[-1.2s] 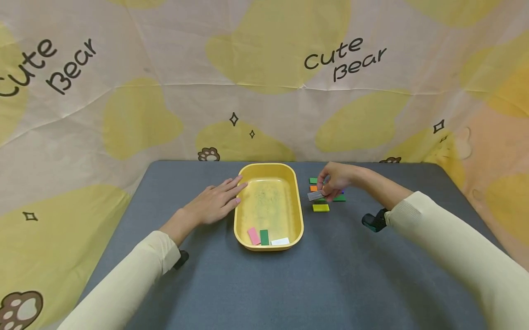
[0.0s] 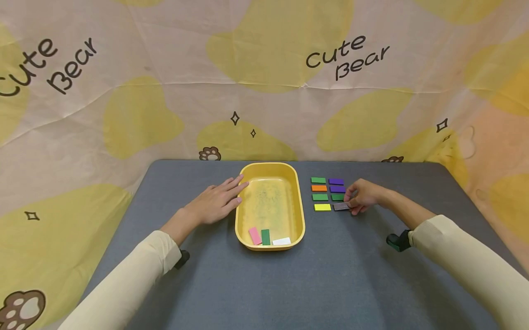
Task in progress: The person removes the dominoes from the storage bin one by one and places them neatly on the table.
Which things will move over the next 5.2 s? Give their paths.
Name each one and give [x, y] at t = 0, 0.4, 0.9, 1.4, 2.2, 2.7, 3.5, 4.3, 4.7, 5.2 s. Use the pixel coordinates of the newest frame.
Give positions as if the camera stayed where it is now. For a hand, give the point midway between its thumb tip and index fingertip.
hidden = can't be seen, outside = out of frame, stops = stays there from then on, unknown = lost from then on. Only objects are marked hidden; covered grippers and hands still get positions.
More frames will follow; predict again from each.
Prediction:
white domino: [282, 242] [282, 242] [282, 242] [282, 242] [282, 242] [282, 242] [282, 243] [282, 229] [290, 213] [311, 199]
right hand: [343, 205] [342, 204] [341, 195] [310, 178] [265, 208] [270, 230] [273, 243] [273, 228] [282, 212] [301, 199]

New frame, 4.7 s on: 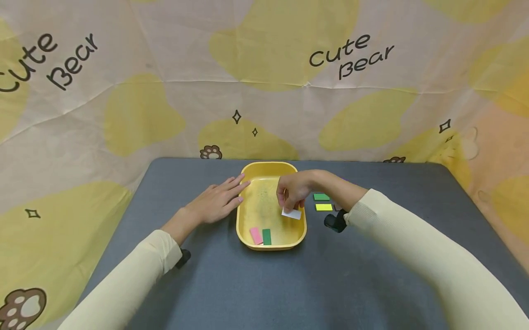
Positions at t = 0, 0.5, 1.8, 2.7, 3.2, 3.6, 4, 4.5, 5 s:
white domino: [291, 214] [313, 199] [335, 210] [329, 217] [330, 217] [330, 219] [330, 220] [326, 220] [324, 220]
right hand: [283, 213] [303, 199] [336, 207] [332, 215] [332, 217] [332, 219] [333, 219] [329, 219] [312, 191]

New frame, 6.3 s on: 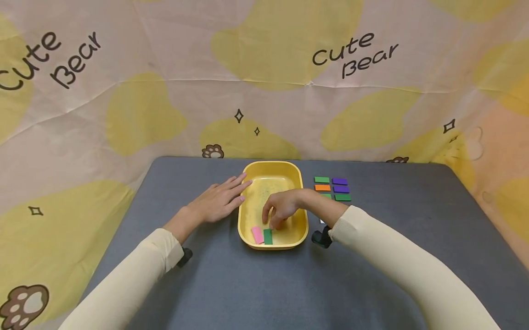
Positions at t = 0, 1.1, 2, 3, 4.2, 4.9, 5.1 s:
green domino: [268, 237] [262, 238] [266, 237] [313, 202] [350, 212] [350, 217] [350, 217]
right hand: [265, 227] [254, 230] [262, 233] [311, 197] [351, 210] [352, 215] [352, 216]

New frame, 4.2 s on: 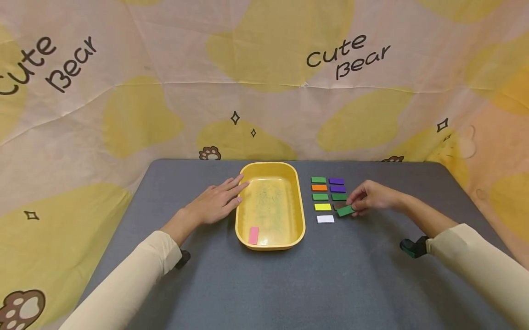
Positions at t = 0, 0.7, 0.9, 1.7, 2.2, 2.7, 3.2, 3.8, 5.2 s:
pink domino: [254, 236] [254, 236] [254, 236] [254, 236] [254, 236] [254, 236] [253, 237] [255, 238] [294, 212]
right hand: [347, 209] [348, 215] [348, 215] [319, 192] [273, 205] [255, 224] [250, 229] [249, 233] [298, 209]

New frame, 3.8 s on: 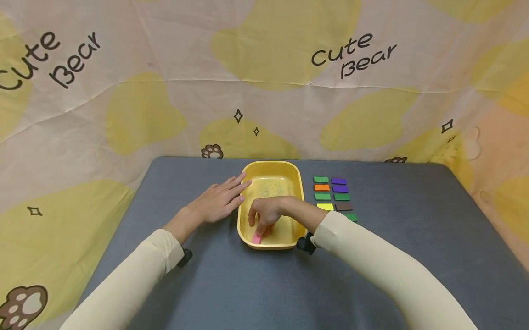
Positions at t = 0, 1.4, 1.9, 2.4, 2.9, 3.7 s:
pink domino: [257, 237] [297, 211] [319, 215] [328, 229] [332, 231] [332, 232]
right hand: [251, 232] [301, 209] [323, 213] [331, 226] stops

